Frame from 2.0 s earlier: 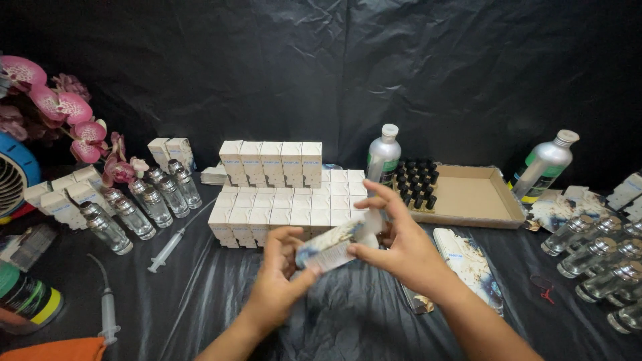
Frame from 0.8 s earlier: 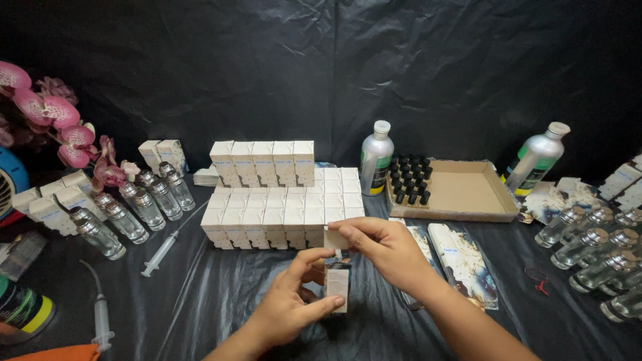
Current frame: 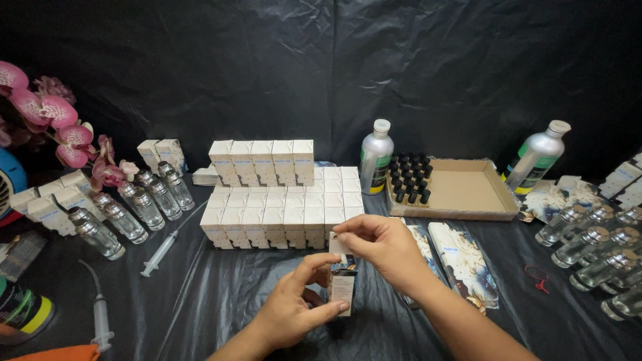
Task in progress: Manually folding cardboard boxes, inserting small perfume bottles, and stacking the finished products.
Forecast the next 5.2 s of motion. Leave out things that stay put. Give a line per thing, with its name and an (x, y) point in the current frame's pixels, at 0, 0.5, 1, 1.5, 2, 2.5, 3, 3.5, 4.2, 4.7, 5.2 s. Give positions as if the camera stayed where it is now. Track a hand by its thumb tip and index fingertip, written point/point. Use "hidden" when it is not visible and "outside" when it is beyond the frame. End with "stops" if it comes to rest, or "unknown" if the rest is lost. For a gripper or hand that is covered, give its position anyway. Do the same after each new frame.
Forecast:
white patterned perfume box: (341, 284) (341, 285) (342, 286) (342, 288) (340, 286) (339, 284) (333, 277) (324, 278) (328, 269) stops
left hand: (343, 306)/(339, 261) (342, 307)/(339, 259) (343, 308)/(340, 260) (344, 310)/(340, 262) (341, 307)/(337, 259) (340, 305)/(336, 257) (338, 299)/(331, 250) (332, 298)/(325, 246) (330, 287)/(302, 223) (330, 274)/(319, 238) (332, 275)/(323, 242)
right hand: (339, 237)/(333, 234) (342, 237)/(333, 232) (339, 239)/(334, 233) (334, 242)/(333, 236) (342, 238)/(333, 231) (346, 240)/(331, 230) (350, 233)/(333, 206) (323, 263)/(318, 214) (338, 234)/(333, 200) (424, 182)/(427, 162) (429, 171)/(435, 166)

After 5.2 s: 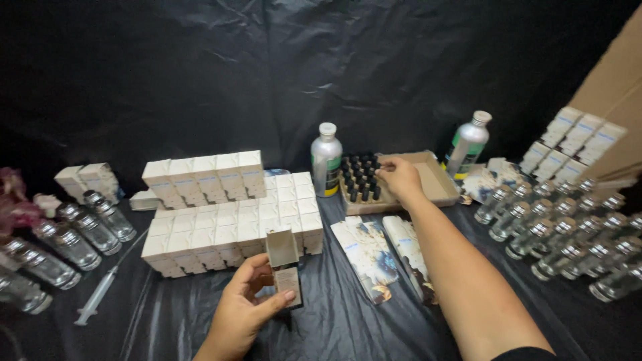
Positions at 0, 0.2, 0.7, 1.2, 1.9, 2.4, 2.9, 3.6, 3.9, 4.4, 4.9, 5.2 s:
white patterned perfume box: (286, 279) (288, 281) (293, 284) (291, 288) (277, 284) (282, 284) (280, 285) (276, 261) (280, 251) (289, 181) (275, 171) (271, 172)
small black-capped perfume bottle: (381, 172) (377, 171) (350, 168) (287, 255) hidden hidden hidden hidden hidden hidden hidden hidden
left hand: (291, 290)/(280, 256) (292, 291)/(277, 257) (298, 301)/(289, 261) (296, 301)/(287, 260) (286, 296)/(273, 251) (289, 298)/(271, 254) (285, 296)/(266, 250) (250, 279)/(254, 249) (255, 282)/(255, 258) (266, 279)/(272, 270) (273, 283)/(279, 274) (276, 285)/(281, 276)
right hand: (377, 170)/(382, 164) (376, 171)/(380, 168) (355, 159)/(360, 154) (286, 250)/(288, 237) (280, 266)/(283, 259) (287, 251)/(278, 249) (284, 273)/(276, 261) (278, 278)/(279, 233) (274, 275)/(278, 221) (290, 191)/(293, 155) (275, 181)/(275, 150) (273, 183)/(271, 144)

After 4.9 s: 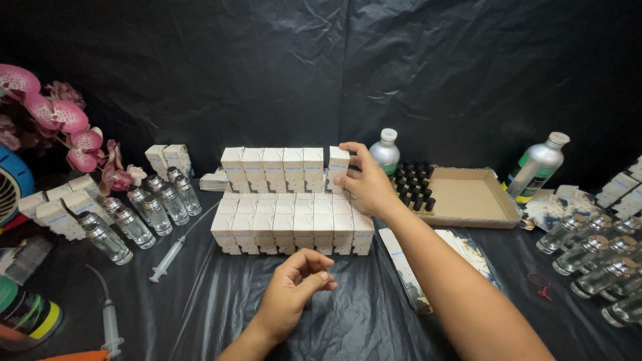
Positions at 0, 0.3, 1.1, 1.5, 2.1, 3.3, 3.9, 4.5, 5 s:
white patterned perfume box: (403, 269) (403, 269) (403, 269) (403, 269) (403, 269) (403, 269) (409, 267) (411, 269) (416, 243)
left hand: (327, 273)/(332, 266) (329, 276)/(334, 269) (329, 276)/(334, 271) (329, 278)/(334, 271) (330, 278)/(335, 273) (331, 279)/(335, 274) (334, 283)/(339, 279) (336, 286)/(339, 283) (337, 288)/(340, 285)
right hand: (335, 178)/(340, 149) (334, 181)/(336, 143) (334, 188)/(338, 157) (334, 188)/(337, 158) (334, 190)/(336, 160) (336, 186)/(349, 145) (394, 266)/(415, 236) (408, 268)/(420, 231) (426, 236)/(427, 213)

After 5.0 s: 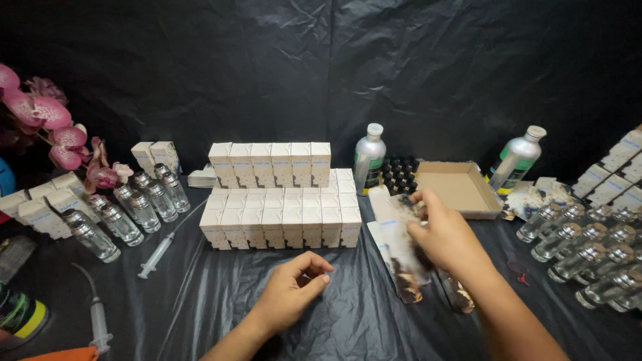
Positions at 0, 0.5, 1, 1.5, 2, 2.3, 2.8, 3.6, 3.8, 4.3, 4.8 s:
white patterned perfume box: (401, 231) (310, 241) (311, 256) (330, 245) (319, 246) (318, 247) (323, 248) (314, 244) (314, 244) (329, 257) (322, 234)
left hand: (327, 277)/(330, 275) (290, 242)/(302, 232) (315, 267)/(312, 234) (325, 273)/(328, 268) (321, 270)/(321, 263) (323, 267)/(324, 264) (327, 272)/(327, 264) (321, 264)/(323, 260) (321, 264)/(322, 261) (333, 280)/(332, 275) (304, 256)/(290, 236)
right hand: (412, 225)/(413, 203) (328, 222)/(325, 225) (324, 243)/(324, 239) (332, 227)/(339, 210) (322, 248)/(315, 240) (320, 252)/(316, 249) (322, 247)/(319, 247) (317, 260)/(318, 257) (317, 259)/(316, 255) (330, 243)/(330, 239) (338, 230)/(347, 206)

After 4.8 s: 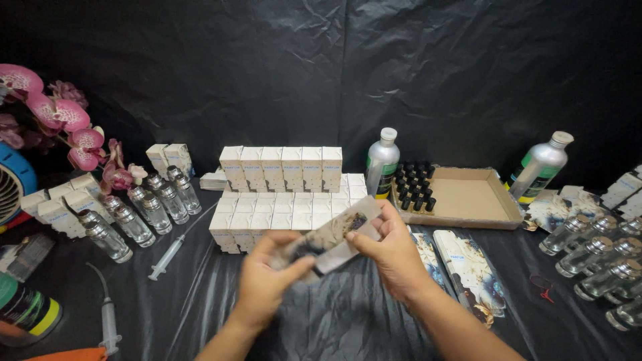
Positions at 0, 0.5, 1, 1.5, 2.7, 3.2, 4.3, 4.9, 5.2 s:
white patterned perfume box: (331, 241) (314, 238) (325, 252) (348, 279) (332, 271) (329, 274) (344, 294) stops
left hand: (312, 262)/(299, 241) (294, 248)/(290, 237) (305, 253)/(304, 259) (331, 273)/(327, 280) (322, 271)/(315, 233) (321, 272)/(321, 234) (337, 293)/(345, 265) stops
right hand: (348, 236)/(358, 212) (323, 270)/(323, 244) (331, 271)/(318, 245) (337, 248)/(336, 222) (332, 252)/(343, 222) (327, 260)/(326, 243) (337, 242)/(335, 237) (342, 241)/(335, 235) (349, 242)/(335, 234)

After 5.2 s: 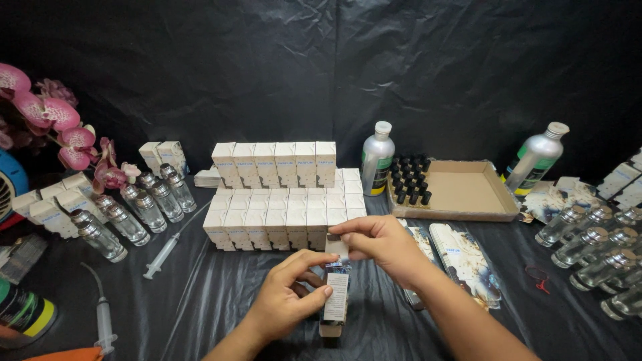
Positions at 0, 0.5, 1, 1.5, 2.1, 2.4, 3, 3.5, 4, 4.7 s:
white patterned perfume box: (336, 291) (337, 293) (335, 292) (334, 291) (333, 289) (332, 289) (319, 267) (337, 242) (330, 264) (340, 289)
left hand: (329, 289)/(338, 261) (330, 290)/(338, 264) (328, 289)/(336, 261) (326, 288)/(335, 260) (324, 283)/(327, 257) (323, 284)/(321, 257) (308, 265)/(305, 236) (323, 280)/(308, 236) (331, 283)/(320, 233) (339, 304)/(334, 265)
right hand: (343, 238)/(329, 231) (330, 241)/(329, 237) (333, 240)/(329, 234) (339, 241)/(327, 231) (339, 249)/(325, 245) (338, 254)/(325, 247) (326, 296)/(320, 239) (339, 241)/(360, 184) (324, 263)/(329, 237) (332, 237)/(330, 235)

